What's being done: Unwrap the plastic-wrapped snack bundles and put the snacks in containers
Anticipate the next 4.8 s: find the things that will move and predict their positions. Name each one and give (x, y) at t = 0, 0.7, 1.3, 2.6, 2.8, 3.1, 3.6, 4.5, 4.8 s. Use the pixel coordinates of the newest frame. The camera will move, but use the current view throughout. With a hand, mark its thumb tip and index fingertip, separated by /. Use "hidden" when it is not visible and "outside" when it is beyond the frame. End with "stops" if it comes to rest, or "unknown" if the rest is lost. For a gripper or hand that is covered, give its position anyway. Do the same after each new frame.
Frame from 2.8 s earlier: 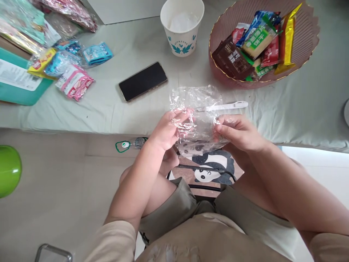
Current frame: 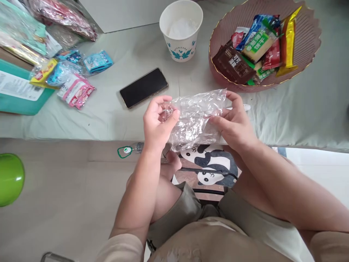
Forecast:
clear plastic wrap: (195, 119) (205, 116) (208, 113) (207, 129) (219, 122) (210, 121) (182, 5) (183, 25) (183, 25)
bundle of light blue snack packets: (98, 62) (98, 62) (98, 62) (98, 62) (98, 62) (98, 62) (98, 62) (92, 71) (135, 66)
clear plastic wrap: (97, 62) (97, 62) (97, 62) (97, 62) (97, 62) (97, 62) (97, 62) (88, 72) (127, 63)
left hand: (180, 111)/(170, 100) (191, 123)/(191, 117) (193, 119)/(192, 115) (191, 115)/(201, 95) (213, 126)/(219, 119) (206, 122)/(208, 115) (176, 98)/(178, 101) (122, 93)/(129, 104) (117, 87)/(124, 90)
right hand: (208, 117)/(221, 96) (237, 110)/(234, 96) (216, 119)/(224, 116) (209, 139)/(218, 145) (215, 130)/(221, 137) (220, 121)/(221, 111) (194, 29)/(192, 20) (95, 80)/(87, 67) (128, 80)/(123, 56)

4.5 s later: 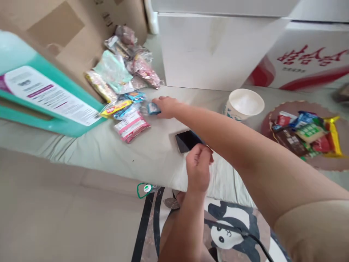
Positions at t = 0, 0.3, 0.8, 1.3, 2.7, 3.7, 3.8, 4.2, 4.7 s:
bundle of light blue snack packets: (153, 108) (201, 117) (250, 157) (248, 164) (270, 184) (260, 174) (253, 171) (248, 178) (257, 187)
clear plastic wrap: (149, 108) (196, 114) (248, 153) (248, 159) (273, 182) (277, 197) (271, 191) (253, 212) (262, 225)
white utility knife: hidden hidden (268, 170) (286, 173) hidden (334, 192) stops
left hand: (210, 148)/(211, 157) (211, 143)/(207, 143) (275, 161)/(252, 150) (275, 164)/(264, 144) (294, 170)/(291, 170) (264, 150)/(278, 169) (254, 145)/(267, 161) (258, 146)/(267, 163) (269, 154)/(288, 174)
right hand: (158, 118)/(155, 107) (203, 131)/(204, 113) (286, 175)/(275, 165) (310, 184)/(291, 189) (291, 182)/(293, 185) (306, 223)/(312, 230) (303, 230)/(308, 234) (299, 204)/(298, 204) (290, 195)/(282, 197)

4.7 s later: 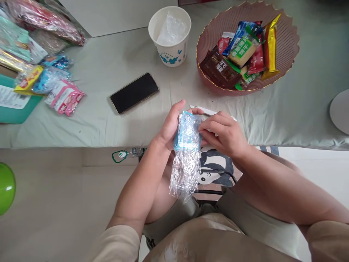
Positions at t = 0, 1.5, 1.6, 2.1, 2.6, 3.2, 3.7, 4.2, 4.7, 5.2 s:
bundle of light blue snack packets: (188, 132) (178, 126) (181, 127) (181, 132) (184, 125) (186, 122) (183, 117) (185, 121) (183, 122) (186, 122)
clear plastic wrap: (185, 160) (201, 130) (199, 132) (192, 137) (198, 130) (197, 130) (200, 117) (178, 128) (182, 124) (171, 132)
left hand: (179, 94)/(205, 111) (166, 105)/(185, 102) (169, 103)/(188, 104) (175, 105)/(195, 107) (168, 95)/(174, 97) (182, 133)/(178, 141) (195, 144)/(186, 155) (145, 145)/(136, 155) (172, 113)/(172, 115) (164, 116)/(152, 107)
right hand: (201, 129)/(199, 133) (216, 119)/(212, 125) (203, 129)/(199, 132) (200, 132)/(195, 110) (225, 95)/(220, 106) (217, 124)/(215, 114) (203, 142)/(193, 141) (199, 124)/(194, 107) (196, 125)/(192, 107) (186, 126)/(194, 109)

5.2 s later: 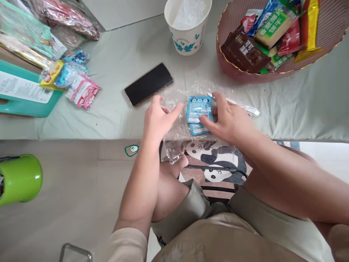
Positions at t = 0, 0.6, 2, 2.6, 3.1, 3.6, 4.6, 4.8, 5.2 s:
bundle of light blue snack packets: (200, 114) (199, 110) (290, 34) stops
clear plastic wrap: (184, 124) (176, 106) (202, 108) (215, 129) (215, 103) (190, 108) (209, 113) (206, 116) (216, 119)
left hand: (177, 107)/(166, 98) (188, 127)/(189, 119) (192, 133)/(184, 103) (192, 104)/(174, 64) (184, 85)/(177, 96) (169, 77)/(165, 92) (159, 128)/(160, 126) (164, 134)/(162, 134) (160, 131)/(156, 129)
right hand: (202, 117)/(210, 99) (198, 116)/(206, 114) (237, 95)/(237, 92) (274, 72)/(260, 84) (303, 62)/(261, 74) (216, 105)/(223, 106) (291, 82)/(286, 83) (315, 82)/(295, 82) (320, 72)/(305, 80)

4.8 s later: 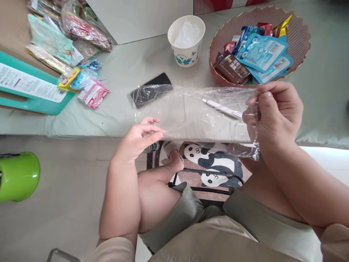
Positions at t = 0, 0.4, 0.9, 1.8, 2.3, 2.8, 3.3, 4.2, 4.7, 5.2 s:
clear plastic wrap: (196, 116) (204, 119) (209, 106) (190, 104) (171, 120) (169, 119) (178, 117) (175, 116) (177, 126) (179, 124)
left hand: (162, 132)/(160, 132) (158, 128)/(155, 127) (124, 114)/(139, 119) (145, 112)/(147, 103) (139, 121)/(141, 114) (140, 120)/(142, 110) (145, 120)/(146, 108) (146, 120)/(147, 108) (146, 116)/(148, 110) (143, 116)/(144, 117)
right hand: (265, 92)/(261, 92) (272, 85)/(268, 90) (272, 109)/(272, 78) (218, 109)/(237, 75) (200, 116)/(194, 113) (199, 118)/(197, 98) (218, 126)/(210, 111) (212, 130)/(202, 120) (210, 125)/(208, 126) (214, 121)/(210, 121)

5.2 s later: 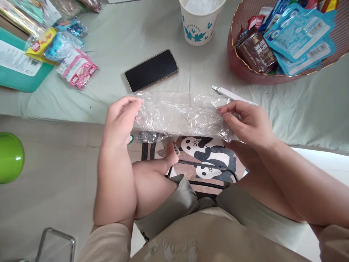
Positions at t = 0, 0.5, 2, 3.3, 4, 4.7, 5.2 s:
clear plastic wrap: (183, 116) (186, 114) (196, 131) (215, 95) (233, 118) (215, 108) (217, 100)
left hand: (140, 102)/(142, 104) (142, 92)/(140, 99) (161, 106)/(155, 91) (213, 118)/(213, 130) (230, 147)/(248, 126) (198, 109)/(199, 84) (213, 98)/(206, 102)
right hand: (224, 116)/(219, 116) (233, 115)/(226, 116) (202, 121)/(215, 123) (256, 108)/(238, 112) unknown

